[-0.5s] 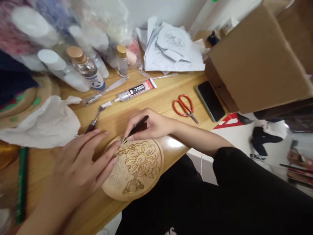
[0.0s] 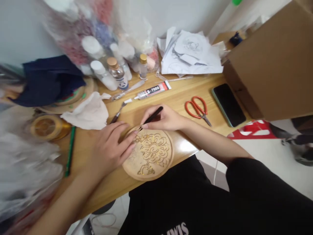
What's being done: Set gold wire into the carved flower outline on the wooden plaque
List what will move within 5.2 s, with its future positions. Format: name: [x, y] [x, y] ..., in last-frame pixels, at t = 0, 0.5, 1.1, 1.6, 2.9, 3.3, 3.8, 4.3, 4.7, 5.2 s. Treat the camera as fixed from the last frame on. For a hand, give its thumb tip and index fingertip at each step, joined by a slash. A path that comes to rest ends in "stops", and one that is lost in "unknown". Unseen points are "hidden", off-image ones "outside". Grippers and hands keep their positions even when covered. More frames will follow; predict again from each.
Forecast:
black tweezers: [151, 117] [153, 113] [150, 121] [149, 126] [149, 124] [149, 123] [149, 121] [148, 123] [148, 122] [148, 120]
right hand: [141, 129]/[141, 127] [142, 125]/[143, 121] [140, 131]/[140, 130] [140, 134]/[138, 134] [140, 133]/[139, 134] [141, 133]/[141, 134] [141, 132]/[139, 131] stops

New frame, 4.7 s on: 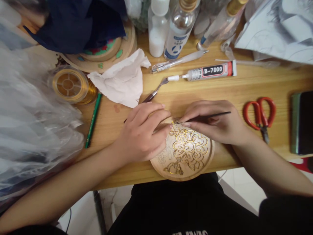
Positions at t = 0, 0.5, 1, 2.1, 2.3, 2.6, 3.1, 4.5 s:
black tweezers: [203, 117] [205, 116] [215, 110] [201, 122] [202, 122] [203, 121] [212, 115] [199, 130]
right hand: [184, 125]/[183, 126] [185, 125]/[183, 124] [190, 121]/[189, 119] [183, 127]/[181, 128] [183, 128]/[181, 129] [184, 129]/[183, 129] [190, 128]/[189, 127] [181, 130]/[177, 129]

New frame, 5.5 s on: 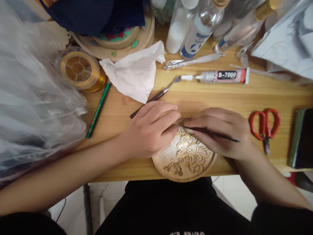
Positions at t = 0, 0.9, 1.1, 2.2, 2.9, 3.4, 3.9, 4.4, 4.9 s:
black tweezers: [208, 133] [210, 129] [213, 124] [210, 129] [217, 121] [212, 125] [212, 130] [224, 117] [223, 128]
left hand: [177, 126]/[176, 126] [176, 127]/[177, 127] [176, 128]/[176, 128] [175, 129]/[175, 129] [174, 129]/[176, 129] [175, 129]/[177, 129] [174, 129]/[176, 129] [173, 129]/[177, 129] [186, 136]/[185, 128]
right hand: [188, 131]/[187, 129] [187, 130]/[188, 130] [189, 128]/[189, 129] [188, 130]/[188, 128] [192, 129]/[192, 128] [190, 129]/[189, 128] [189, 130]/[189, 132] [197, 124]/[196, 124] [196, 135]/[193, 131]

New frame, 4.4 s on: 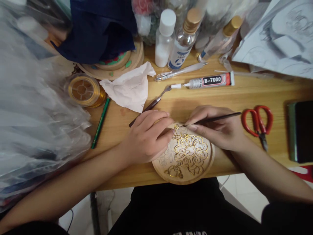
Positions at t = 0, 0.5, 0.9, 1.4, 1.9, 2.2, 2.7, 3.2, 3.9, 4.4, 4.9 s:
round wooden plaque with gold flower outline: [183, 153] [183, 153] [183, 153] [183, 153] [183, 153] [184, 154] [179, 143] [179, 139] [186, 136] [179, 136] [179, 136]
black tweezers: [210, 119] [208, 130] [247, 112] [236, 110] [231, 114] [235, 114] [236, 120] [216, 119] [221, 111] [307, 145] [221, 187]
left hand: [168, 134]/[173, 134] [178, 140]/[177, 132] [173, 133]/[172, 136] [124, 230]/[118, 233] unknown
right hand: [188, 128]/[187, 127] [187, 138]/[183, 134] [208, 118]/[213, 114] [209, 114]/[210, 112] [209, 120]/[206, 117] [213, 119]/[210, 115] [211, 126]/[211, 121] [193, 125]/[195, 122] [195, 115]/[201, 117] [244, 131]/[247, 130] [200, 175]/[199, 175]

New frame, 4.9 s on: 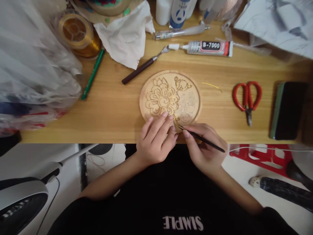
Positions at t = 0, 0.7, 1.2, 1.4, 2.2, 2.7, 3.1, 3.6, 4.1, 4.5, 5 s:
round wooden plaque with gold flower outline: [170, 102] [170, 102] [170, 102] [170, 102] [170, 102] [170, 102] [170, 102] [170, 102] [172, 102] [182, 98] [182, 96]
black tweezers: [202, 139] [198, 139] [197, 139] [198, 138] [210, 134] [208, 136] [201, 137] [212, 134] [220, 118] [204, 133] [204, 119]
left hand: [178, 135]/[175, 130] [177, 135]/[174, 131] [176, 135]/[174, 132] [176, 135]/[174, 131] [173, 137]/[176, 127] [179, 139]/[178, 127] [176, 140]/[177, 129] [176, 136]/[177, 129] [164, 136]/[166, 125] [163, 132]/[159, 117] [170, 132]/[161, 110]
right hand: [185, 133]/[183, 130] [182, 134]/[178, 130] [183, 135]/[178, 130] [183, 135]/[178, 130] [190, 131]/[190, 126] [189, 133]/[189, 128] [186, 136]/[184, 129] [191, 132]/[192, 127] [198, 121]/[197, 116] [188, 134]/[183, 131] [186, 123]/[182, 113]

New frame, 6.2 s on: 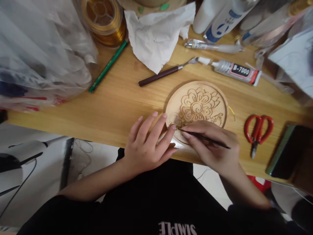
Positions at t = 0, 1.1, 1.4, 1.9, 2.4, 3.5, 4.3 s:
black tweezers: [203, 137] [207, 135] [210, 136] [205, 137] [206, 133] [211, 131] [242, 126]
left hand: [178, 149]/[174, 127] [176, 147]/[175, 126] [175, 147]/[175, 126] [175, 146]/[175, 126] [175, 145]/[174, 126] stops
right hand: [187, 136]/[183, 132] [188, 135]/[186, 133] [190, 137]/[187, 134] [189, 136]/[185, 133] [188, 133]/[186, 131] [190, 133]/[188, 133] [209, 125]/[214, 121]

